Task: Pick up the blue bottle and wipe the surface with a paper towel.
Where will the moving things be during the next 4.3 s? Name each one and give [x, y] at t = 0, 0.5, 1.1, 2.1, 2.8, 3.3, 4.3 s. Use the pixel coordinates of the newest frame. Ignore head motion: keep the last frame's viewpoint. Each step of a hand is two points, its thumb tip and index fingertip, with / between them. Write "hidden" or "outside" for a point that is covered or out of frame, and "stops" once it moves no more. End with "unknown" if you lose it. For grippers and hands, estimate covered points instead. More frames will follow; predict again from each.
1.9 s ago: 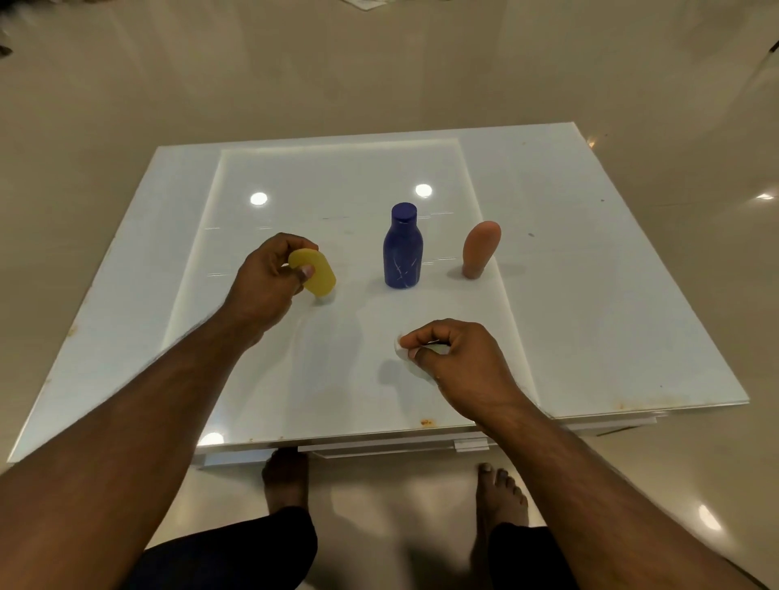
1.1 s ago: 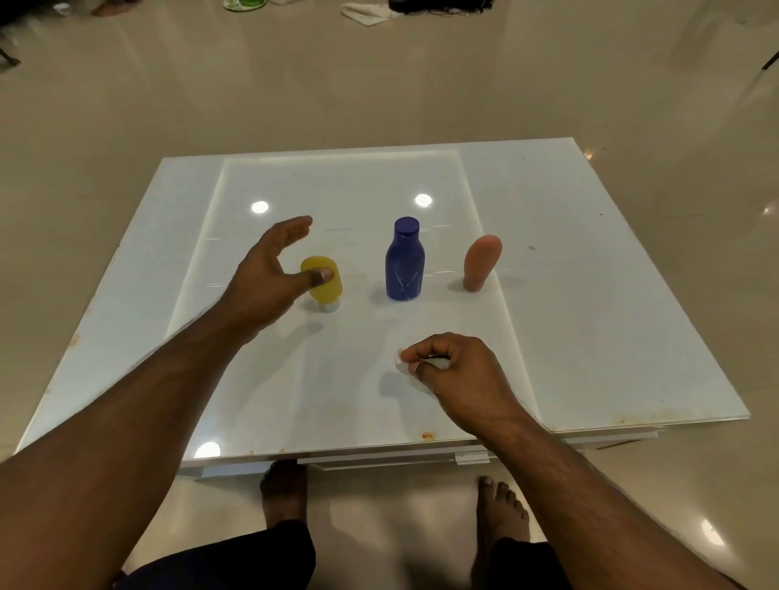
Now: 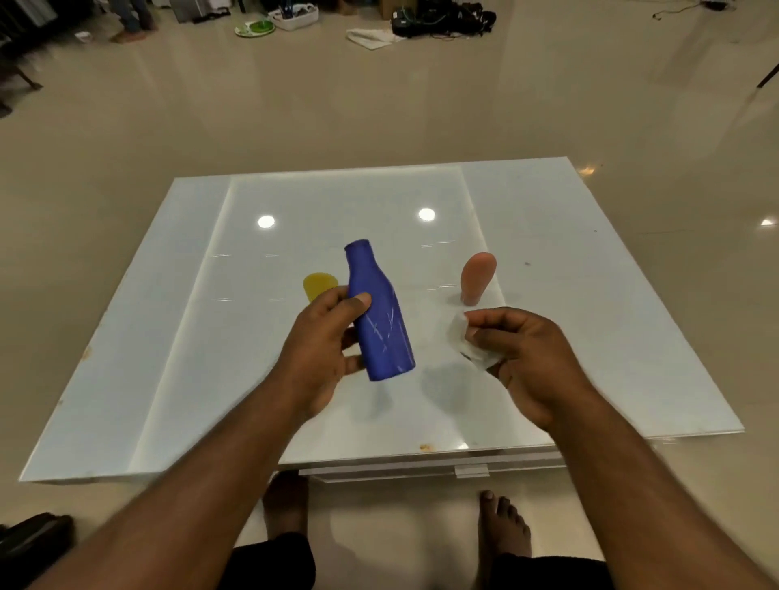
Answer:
blue bottle: [380, 316] [372, 393] [378, 387] [382, 391] [370, 382] [361, 376] [350, 374]
folded white paper towel: [471, 339] [436, 349] [412, 351] [383, 359] [355, 392] [347, 402] [361, 399]
left hand: [368, 303]/[372, 295] [342, 362]/[392, 366] [360, 360]/[399, 367] [362, 363]/[398, 367] [332, 354]/[386, 362] [340, 349]/[383, 364] [322, 350]/[364, 353]
right hand: [468, 335]/[461, 319] [440, 343]/[438, 319] [417, 351]/[404, 340] [394, 365]/[380, 360] [357, 408]/[347, 402] [373, 413]/[346, 405] [360, 418]/[357, 397]

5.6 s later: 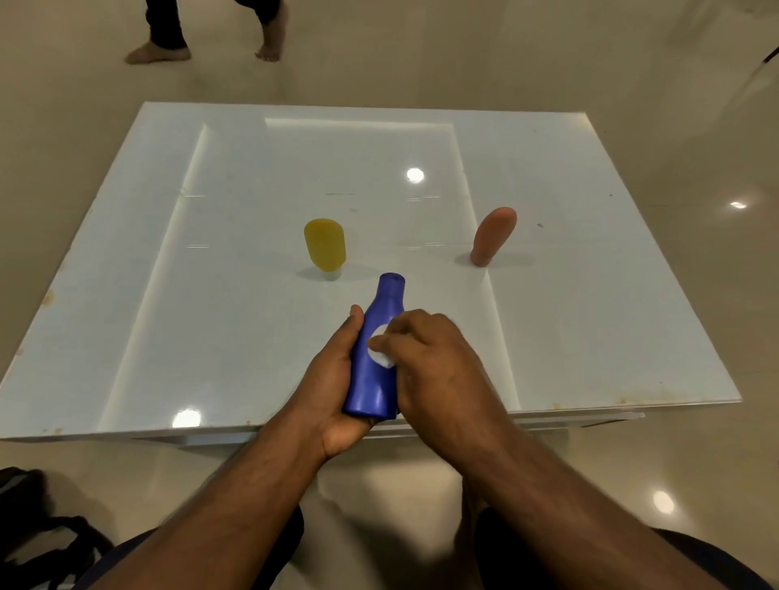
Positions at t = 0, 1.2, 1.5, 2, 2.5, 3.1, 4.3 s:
blue bottle: [379, 349] [387, 369] [388, 369] [388, 362] [395, 371] [396, 362] [388, 354]
folded white paper towel: [380, 347] [382, 351] [393, 340] [397, 330] [407, 323] [426, 314] [403, 323]
left hand: [370, 313]/[408, 328] [365, 317]/[413, 341] [376, 319]/[414, 347] [383, 335]/[403, 348] [420, 362]/[404, 333] [368, 318]/[410, 324] [361, 311]/[398, 314]
right hand: [403, 354]/[381, 347] [393, 326]/[393, 327] [394, 322]/[396, 324] [404, 320]/[405, 319] [415, 337]/[403, 318] [428, 316]/[424, 304] [402, 342]/[401, 316]

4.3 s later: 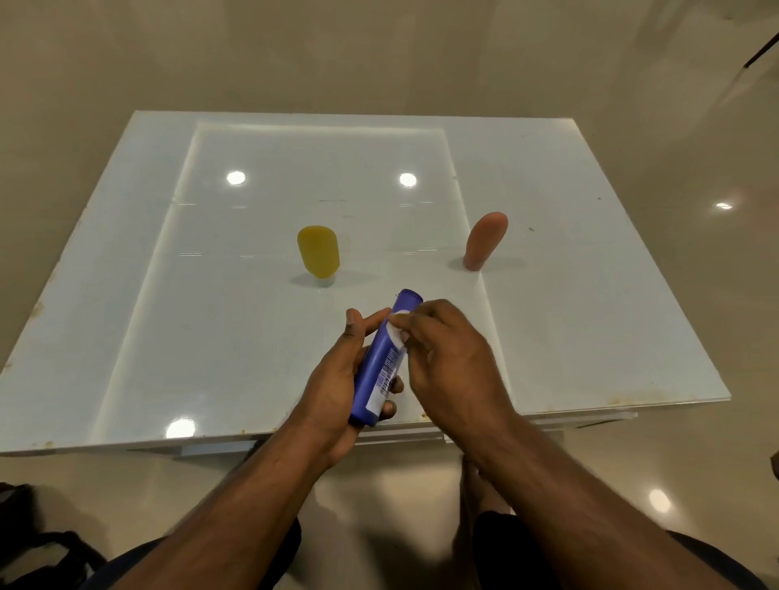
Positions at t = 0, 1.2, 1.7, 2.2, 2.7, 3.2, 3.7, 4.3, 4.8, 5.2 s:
blue bottle: [383, 359] [370, 352] [359, 345] [355, 343] [335, 346] [332, 344] [332, 347] [350, 350] [364, 349] [367, 350]
folded white paper towel: [398, 328] [386, 340] [364, 360] [346, 383] [363, 371] [366, 356] [358, 370] [357, 363] [361, 365] [382, 347]
left hand: [355, 317]/[393, 319] [362, 322]/[389, 331] [344, 319]/[377, 326] [335, 319]/[370, 325] [324, 320]/[340, 318] [328, 323]/[333, 316] [328, 323]/[349, 315] [344, 318]/[371, 323] [355, 319]/[392, 337] [352, 321]/[386, 332]
right hand: [397, 347]/[395, 321] [385, 350]/[387, 335] [360, 403]/[363, 363] [350, 428]/[343, 380] [368, 398]/[368, 361] [364, 381]/[373, 352] [364, 372]/[361, 354] [366, 364]/[360, 350] [365, 377]/[357, 362] [387, 356]/[380, 343]

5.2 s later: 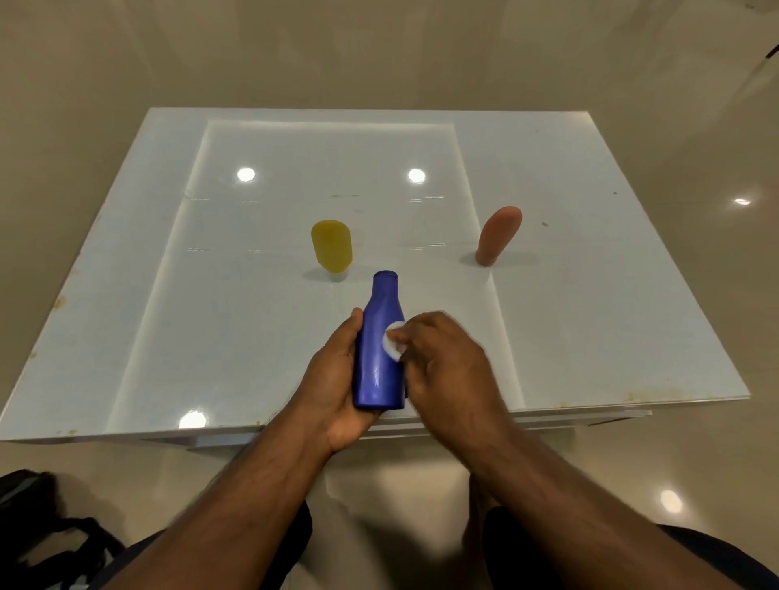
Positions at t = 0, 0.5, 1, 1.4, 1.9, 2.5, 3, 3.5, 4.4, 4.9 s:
blue bottle: [380, 344] [368, 337] [357, 333] [356, 335] [369, 338] [401, 357] [398, 364] [408, 354] [405, 352] [410, 342]
folded white paper towel: [394, 341] [365, 373] [369, 373] [372, 368] [388, 347] [421, 320] [404, 333] [430, 313] [419, 321] [453, 305]
left hand: [364, 315]/[398, 327] [346, 311]/[385, 322] [334, 311]/[372, 314] [333, 314]/[370, 314] [351, 316]/[386, 320] [386, 325]/[421, 343] [396, 328]/[420, 347] [417, 347]/[408, 330] [426, 370]/[406, 320] [427, 363]/[413, 313]
right hand: [399, 350]/[393, 337] [362, 411]/[359, 384] [369, 404]/[363, 375] [378, 385]/[367, 364] [403, 349]/[389, 335] [418, 324]/[413, 319] [404, 341]/[399, 334] [433, 320]/[432, 303] [421, 334]/[418, 317] [458, 293]/[447, 282]

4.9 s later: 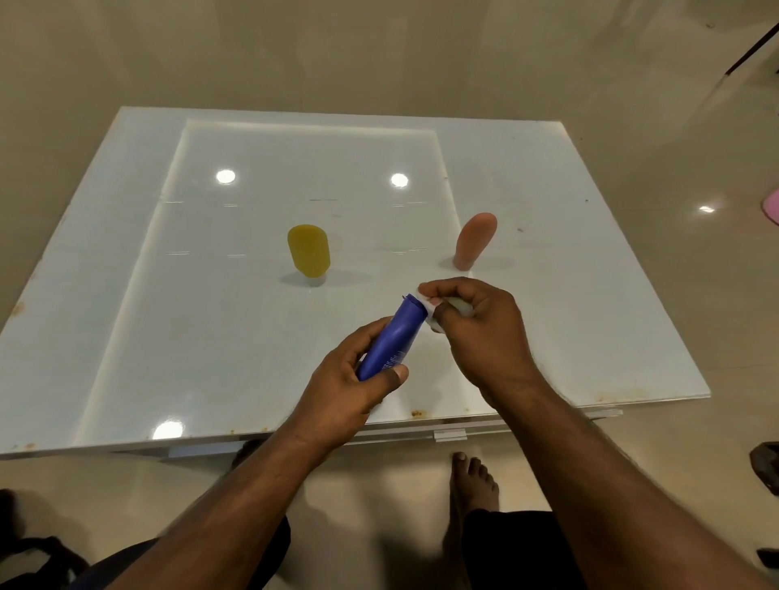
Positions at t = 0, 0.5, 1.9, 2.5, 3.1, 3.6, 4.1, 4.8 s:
blue bottle: [387, 347] [382, 352] [385, 349] [384, 346] [388, 359] [375, 364] [371, 364] [347, 354]
folded white paper towel: [430, 309] [413, 317] [406, 308] [418, 309] [424, 312] [407, 326] [408, 321] [358, 357]
left hand: [404, 367]/[390, 318] [402, 371]/[388, 318] [400, 373]/[387, 316] [398, 372]/[388, 314] [420, 371]/[390, 313] [384, 334]/[390, 330] [376, 326]/[401, 340] [339, 313]/[366, 328]
right hand: [435, 297]/[424, 286] [428, 315]/[410, 300] [429, 317]/[410, 296] [430, 313]/[417, 297] [426, 300]/[415, 286] [407, 309]/[402, 302] [416, 317]/[408, 306] [373, 368]/[359, 350]

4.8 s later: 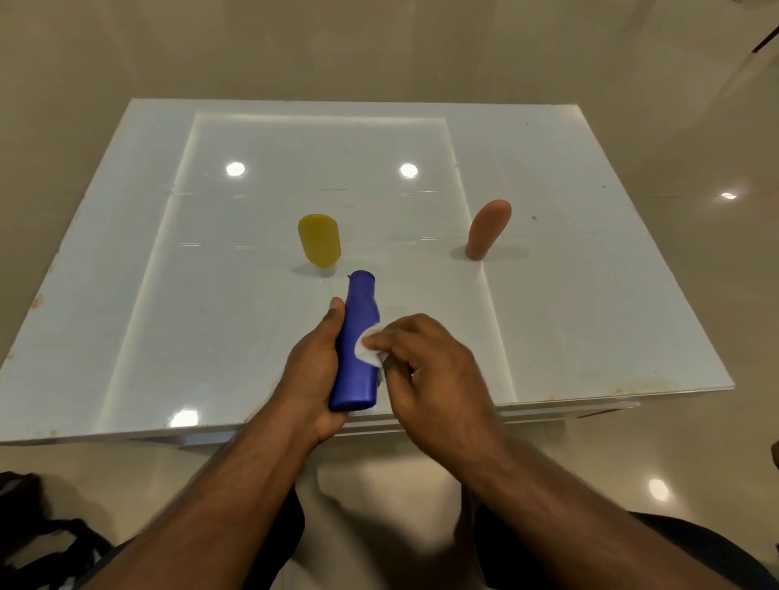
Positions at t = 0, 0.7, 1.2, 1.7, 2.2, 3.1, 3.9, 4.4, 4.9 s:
blue bottle: [358, 344] [361, 342] [349, 333] [330, 330] [327, 331] [322, 331] [383, 349] [384, 360] [385, 323]
folded white paper towel: [369, 347] [375, 350] [377, 359] [348, 364] [362, 351] [368, 348] [420, 318] [399, 322] [423, 293]
left hand: [349, 303]/[376, 318] [343, 313]/[374, 317] [323, 306]/[354, 307] [309, 307]/[342, 306] [306, 311]/[334, 305] [304, 310]/[325, 304] [379, 316]/[403, 345] [373, 315]/[396, 328] [398, 338]/[391, 287]
right hand: [385, 358]/[370, 340] [376, 367]/[373, 347] [378, 385]/[369, 358] [361, 397]/[350, 370] [375, 370]/[368, 352] [380, 362]/[370, 347] [422, 302]/[417, 296] [398, 341]/[393, 331] [437, 295]/[423, 288]

